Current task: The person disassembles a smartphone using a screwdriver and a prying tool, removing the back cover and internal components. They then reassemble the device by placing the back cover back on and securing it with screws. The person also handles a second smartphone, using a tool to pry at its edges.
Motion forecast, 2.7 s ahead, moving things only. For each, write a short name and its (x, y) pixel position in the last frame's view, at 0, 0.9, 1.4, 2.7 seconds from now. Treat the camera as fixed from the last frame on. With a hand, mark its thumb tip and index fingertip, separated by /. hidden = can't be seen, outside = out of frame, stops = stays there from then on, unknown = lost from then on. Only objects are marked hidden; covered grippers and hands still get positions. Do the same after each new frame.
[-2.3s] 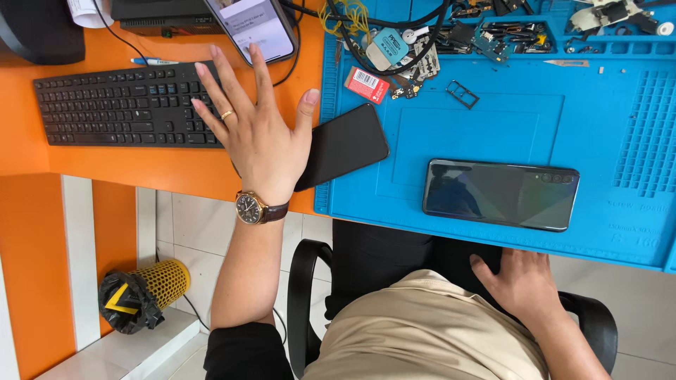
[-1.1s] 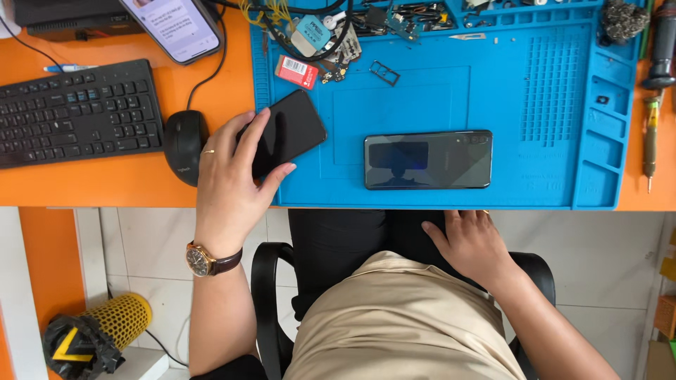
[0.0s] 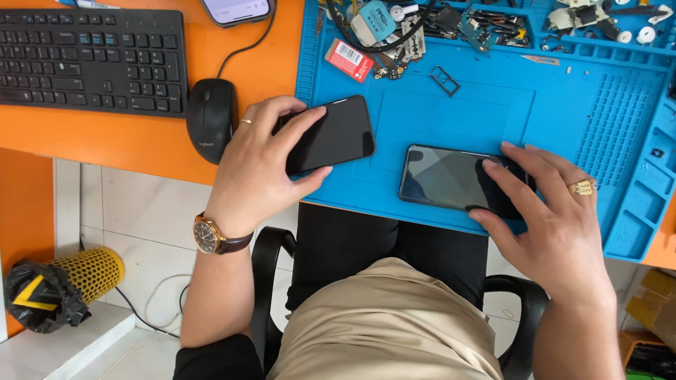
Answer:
left hand: (328, 170)/(320, 115) (414, 148)/(381, 99) (477, 273)/(472, 266) (453, 220)/(450, 200)
right hand: (473, 217)/(488, 172) (459, 215)/(484, 168) (461, 210)/(485, 165) (466, 217)/(495, 169)

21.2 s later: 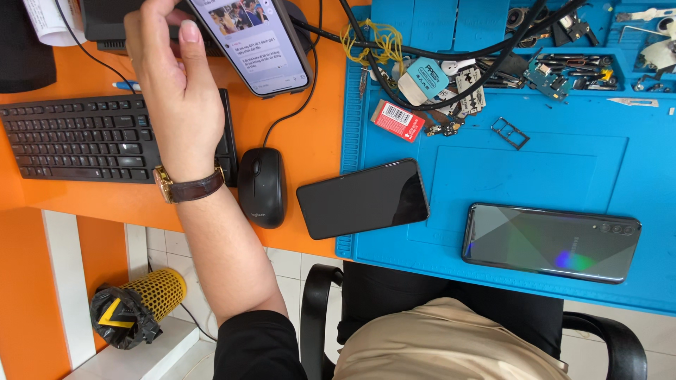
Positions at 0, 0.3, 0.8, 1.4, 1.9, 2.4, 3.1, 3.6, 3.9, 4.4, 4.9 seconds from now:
dark glossy phone back cover: (550, 243) (550, 243) (550, 243) (550, 243) (550, 243) (545, 247) (543, 254) (535, 291) (470, 273) (421, 264) (354, 304)
yellow-handled screwdriver: hidden hidden hidden hidden outside outside outside outside outside outside (503, 200)
left hand: (185, 28)/(187, 10) (189, 26)/(187, 4) (261, 52)/(196, 16) (349, 208)/(325, 176) (523, 277)/(548, 232) (508, 275)/(544, 216) (511, 273)/(534, 235) (492, 266)/(536, 288) (449, 276)/(453, 233) (392, 339)/(445, 221) (365, 343)/(366, 238)

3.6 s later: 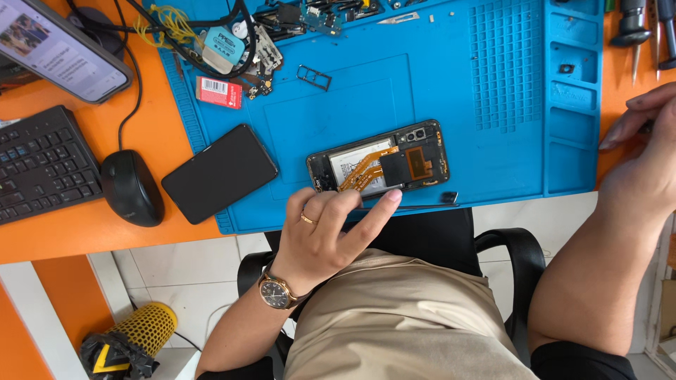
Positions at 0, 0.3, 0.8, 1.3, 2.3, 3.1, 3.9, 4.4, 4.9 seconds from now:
dark glossy phone back cover: (393, 206) (344, 208) (241, 199) (208, 255) (237, 268) (239, 276) (246, 275) (249, 272) (258, 273)
yellow-handled screwdriver: (646, 127) (626, 121) (593, 110) (347, 132) (318, 103) (464, 130) (456, 168) (438, 177) (453, 179)
left hand: (372, 198)/(393, 202) (349, 220)/(310, 174) (220, 270)/(295, 163) (238, 290)/(223, 197) (261, 302)/(259, 215) (266, 301)/(253, 222) (275, 297)/(257, 218) (277, 295)/(261, 216) (285, 293)/(268, 217)
right hand: outside/(632, 112) (655, 107)/(615, 109) (568, 104)/(579, 128) (332, 142)/(320, 115) (304, 121)/(302, 102) (437, 147)/(440, 124) (468, 159)/(434, 141) (440, 167)/(422, 140) (475, 171)/(426, 144)

